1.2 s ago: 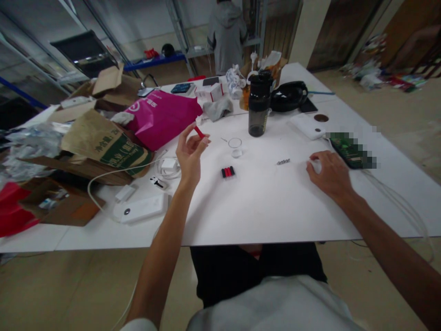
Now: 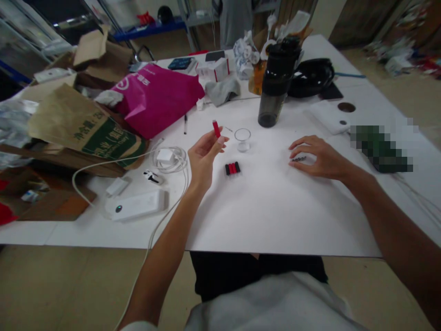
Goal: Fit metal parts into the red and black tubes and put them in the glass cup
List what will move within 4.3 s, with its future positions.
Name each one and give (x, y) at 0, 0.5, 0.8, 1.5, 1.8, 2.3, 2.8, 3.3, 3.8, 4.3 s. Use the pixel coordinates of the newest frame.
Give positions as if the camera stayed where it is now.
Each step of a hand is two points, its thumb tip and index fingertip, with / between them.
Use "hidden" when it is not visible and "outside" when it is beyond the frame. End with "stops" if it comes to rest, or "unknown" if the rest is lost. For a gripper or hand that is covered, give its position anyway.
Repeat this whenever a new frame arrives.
red tube: (216, 130) (230, 134) (233, 135) (256, 149) (263, 151) (268, 158) stops
small metal part: hidden hidden (309, 133) (296, 141) (286, 151) (279, 157) stops
left hand: (224, 138)/(223, 128) (237, 143)/(235, 134) (239, 145)/(236, 136) (253, 156)/(254, 144) (257, 160)/(263, 146) (261, 164)/(268, 152) (261, 166)/(270, 154) (261, 167)/(271, 154) (259, 169)/(274, 155) (257, 167)/(271, 152)
right hand: (292, 163)/(293, 161) (295, 152)/(293, 150) (307, 138)/(307, 134) (297, 144)/(301, 140) (286, 153)/(288, 150) (281, 159)/(283, 155) (279, 162)/(280, 159) (277, 164)/(279, 160) (279, 162)/(280, 164) (283, 159)/(279, 158)

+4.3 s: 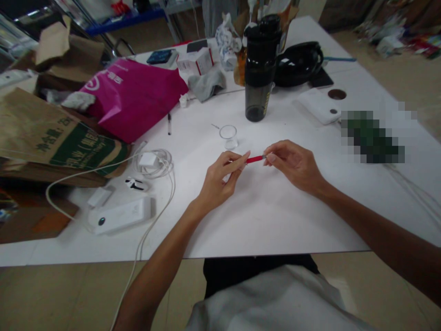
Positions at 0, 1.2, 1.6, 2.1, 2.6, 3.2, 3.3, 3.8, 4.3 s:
red tube: (255, 159) (256, 162) (257, 155) (201, 108) (217, 107) (222, 123) (223, 124) (223, 131) (224, 137)
left hand: (243, 168)/(256, 152) (247, 168)/(257, 158) (246, 167)/(256, 155) (211, 144)/(212, 137) (202, 138)/(205, 139) (206, 138)/(205, 140) (207, 138)/(206, 140) (208, 139)/(208, 141) (210, 140)/(209, 142)
right hand: (268, 159)/(266, 156) (267, 162)/(266, 162) (267, 151)/(267, 152) (192, 104)/(209, 95) (206, 103)/(218, 102) (212, 122)/(221, 119) (215, 122)/(222, 121) (222, 128)/(224, 128) (218, 137)/(224, 133)

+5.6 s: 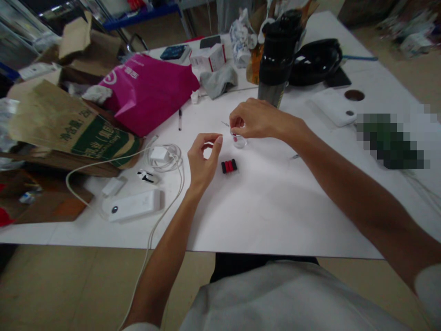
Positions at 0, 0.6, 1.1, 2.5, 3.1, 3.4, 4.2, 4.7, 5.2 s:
black tube: (224, 167) (224, 167) (224, 167) (224, 167) (223, 166) (221, 152) (234, 138) (258, 155) (265, 163)
small metal part: hidden hidden hidden hidden hidden (316, 131) (302, 134) (280, 158) (275, 163)
left hand: (222, 137)/(222, 139) (223, 138)/(222, 139) (223, 138)/(222, 139) (231, 182)/(228, 164) (230, 179)/(227, 164) (228, 169)/(224, 146) (236, 153)/(236, 133) (253, 167)/(259, 152) (258, 170)/(266, 159)
right hand: (231, 134)/(233, 132) (231, 133)/(233, 131) (230, 131)/(233, 129) (298, 156)/(296, 157) (298, 153)/(298, 155) (315, 134)/(318, 130) (306, 135)/(303, 131) (281, 157)/(282, 155) (277, 164)/(277, 162)

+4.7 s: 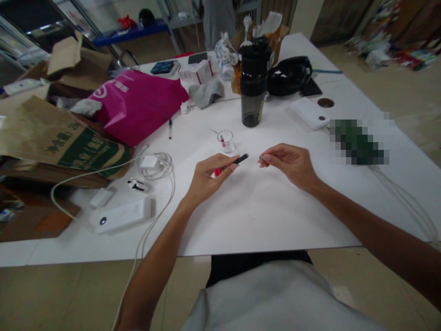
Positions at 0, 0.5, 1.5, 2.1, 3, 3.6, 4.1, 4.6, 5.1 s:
black tube: (242, 158) (249, 165) (251, 167) (246, 163) (249, 167) (249, 167) (249, 165) (235, 159) (211, 116)
left hand: (238, 169)/(242, 156) (243, 172)/(249, 161) (245, 174)/(253, 163) (241, 168)/(246, 160) (245, 173)/(247, 164) (245, 172)/(248, 162) (245, 172)/(247, 163) (242, 168)/(241, 167) (213, 149)/(212, 150)
right hand: (262, 159)/(263, 157) (258, 165)/(259, 164) (257, 164)/(261, 169) (257, 172)/(255, 161) (258, 168)/(261, 173) (258, 170)/(259, 171) (258, 168)/(261, 172) (227, 155)/(235, 153) (197, 103)/(213, 106)

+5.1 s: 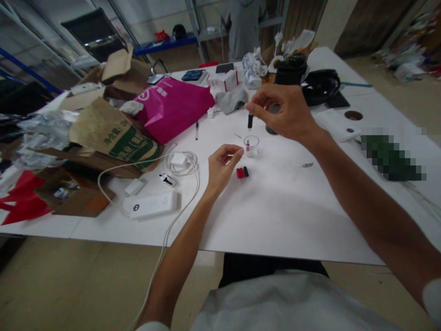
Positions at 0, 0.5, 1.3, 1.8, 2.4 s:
black tube: (250, 120) (252, 136) (252, 145) stops
left hand: (245, 150)/(241, 152) (233, 145)/(228, 146) (235, 145)/(231, 147) stops
right hand: (242, 109)/(251, 112) (245, 131)/(251, 130) (247, 137)/(250, 139) stops

